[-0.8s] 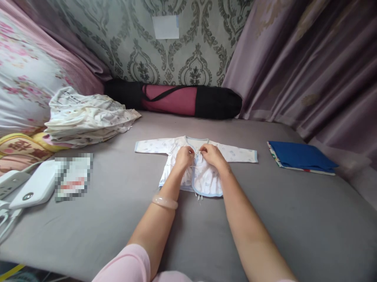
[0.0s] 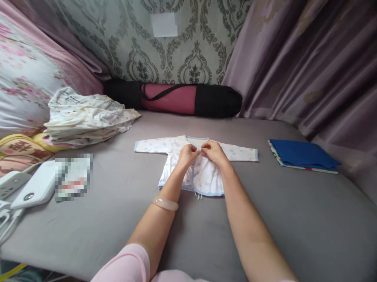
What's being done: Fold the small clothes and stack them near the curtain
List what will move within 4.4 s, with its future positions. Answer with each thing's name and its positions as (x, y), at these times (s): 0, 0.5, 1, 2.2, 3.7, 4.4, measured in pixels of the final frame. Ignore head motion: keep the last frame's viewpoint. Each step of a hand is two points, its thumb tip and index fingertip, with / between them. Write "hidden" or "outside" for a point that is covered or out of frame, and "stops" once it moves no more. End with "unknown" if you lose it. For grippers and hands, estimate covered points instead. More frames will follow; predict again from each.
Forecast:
left hand: (199, 152)/(197, 151) (194, 153)/(196, 146) (199, 154)/(195, 146) (196, 154)/(196, 154) (186, 153)/(184, 150) (168, 169)/(164, 172)
right hand: (203, 150)/(200, 148) (201, 147)/(196, 144) (203, 150)/(196, 145) (203, 147)/(196, 146) (197, 157)/(195, 147) (176, 163)/(172, 157)

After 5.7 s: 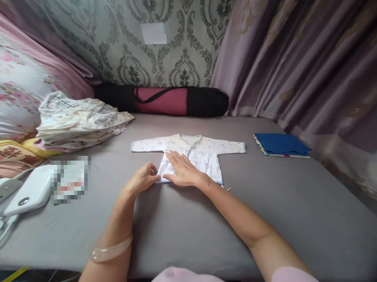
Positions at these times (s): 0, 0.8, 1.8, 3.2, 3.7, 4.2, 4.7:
left hand: (161, 174)/(157, 171) (189, 171)/(185, 174) (196, 174)/(197, 164) (192, 171)/(193, 169) (194, 174)/(191, 173) stops
right hand: (166, 173)/(167, 153) (218, 179)/(225, 182) (204, 155)/(201, 148) (202, 156)/(197, 158) (197, 142)/(198, 138) (190, 139)/(189, 142) (185, 142)/(186, 143)

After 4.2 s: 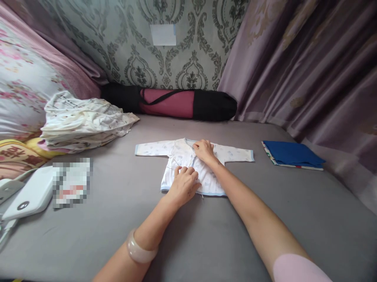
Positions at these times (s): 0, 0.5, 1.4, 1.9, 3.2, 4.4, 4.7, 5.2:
left hand: (200, 183)/(197, 182) (200, 184)/(197, 181) (199, 182)/(199, 178) (202, 186)/(201, 172) (220, 155)/(218, 148) (204, 146)/(204, 143) (194, 146)/(195, 142) (196, 146)/(197, 145)
right hand: (196, 145)/(194, 147) (191, 147)/(192, 148) (191, 147)/(191, 140) (217, 155)/(219, 148) (254, 149)/(248, 147) (223, 140)/(222, 136) (216, 139)/(215, 137) unknown

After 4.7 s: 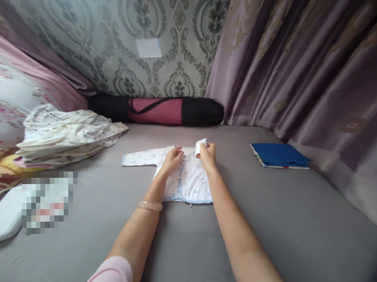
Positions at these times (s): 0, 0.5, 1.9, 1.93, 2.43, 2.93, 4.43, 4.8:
left hand: (182, 153)/(183, 149) (184, 153)/(185, 151) (184, 159)/(185, 153) (184, 159)/(185, 153) (181, 160)/(185, 154) (183, 160)/(184, 154) (156, 151)/(153, 145) (127, 157)/(122, 159)

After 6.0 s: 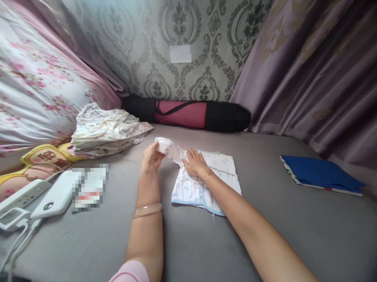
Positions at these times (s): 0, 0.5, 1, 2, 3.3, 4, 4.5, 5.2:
left hand: (161, 141)/(160, 142) (189, 141)/(188, 145) (206, 152)/(206, 155) (187, 162)/(190, 151) (200, 162)/(198, 155) (197, 168)/(195, 159) (190, 190)/(190, 176) (179, 184)/(178, 174)
right hand: (184, 159)/(188, 151) (214, 152)/(209, 153) (216, 151)/(210, 154) (220, 161)/(216, 155) (208, 165)/(209, 156) (218, 165)/(220, 157) (203, 167)/(201, 159) (188, 163)/(188, 154)

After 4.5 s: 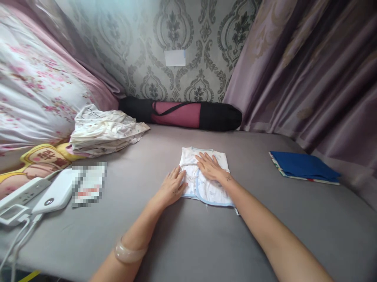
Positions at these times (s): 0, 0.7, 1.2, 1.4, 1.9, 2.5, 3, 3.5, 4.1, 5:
white baby shirt with blue trim: (203, 175) (202, 174) (201, 173) (201, 174) (203, 175) (202, 175) (203, 175) (205, 170) (204, 162) (203, 161)
left hand: (186, 184)/(185, 172) (175, 179)/(174, 170) (172, 185)/(171, 171) (175, 187)/(170, 172) (178, 188)/(173, 173) (178, 189)/(178, 187) (172, 194)/(177, 185) (176, 174)/(176, 177) (180, 154)/(183, 152) (182, 152)/(183, 146)
right hand: (198, 162)/(196, 156) (184, 160)/(183, 151) (215, 189)/(212, 174) (228, 198)/(223, 183) (238, 217)/(238, 223) (242, 207)/(230, 203) (237, 201)/(228, 195) (235, 191)/(229, 184) (232, 165)/(226, 163) (225, 156)/(225, 157)

